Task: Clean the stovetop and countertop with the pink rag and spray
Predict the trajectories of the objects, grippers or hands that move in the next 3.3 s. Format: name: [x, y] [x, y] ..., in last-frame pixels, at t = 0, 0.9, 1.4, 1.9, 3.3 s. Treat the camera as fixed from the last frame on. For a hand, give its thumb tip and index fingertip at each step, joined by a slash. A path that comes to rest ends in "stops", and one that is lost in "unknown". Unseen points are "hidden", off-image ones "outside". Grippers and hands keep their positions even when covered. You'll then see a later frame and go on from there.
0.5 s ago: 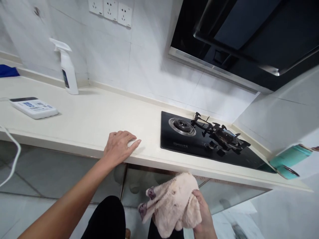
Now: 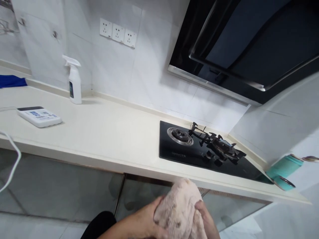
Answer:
pink rag: [179, 211] [176, 164] [166, 156] [195, 137] [167, 157]
left hand: outside/[173, 205] [139, 155]/[144, 150] [130, 146]/[129, 145] [130, 147]/[128, 146] [128, 144]/[128, 146]
right hand: [190, 203]/[184, 200] [191, 173]/[189, 164] [167, 158]/[164, 151] [198, 136]/[200, 134] [170, 161]/[169, 153]

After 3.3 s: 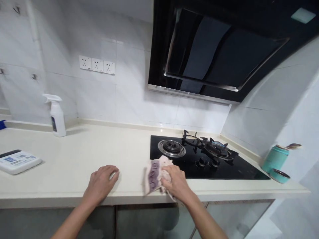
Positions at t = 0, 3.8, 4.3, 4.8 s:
pink rag: [159, 176] [135, 166] [108, 156] [101, 132]
white power bank with cable: [18, 161] [5, 142] [24, 138] hidden
left hand: [116, 172]/[118, 172] [23, 167]/outside [31, 163]/[2, 170] unknown
right hand: [164, 180]/[162, 171] [133, 162]/[139, 159] [106, 159]/[105, 154] [96, 130]/[101, 130]

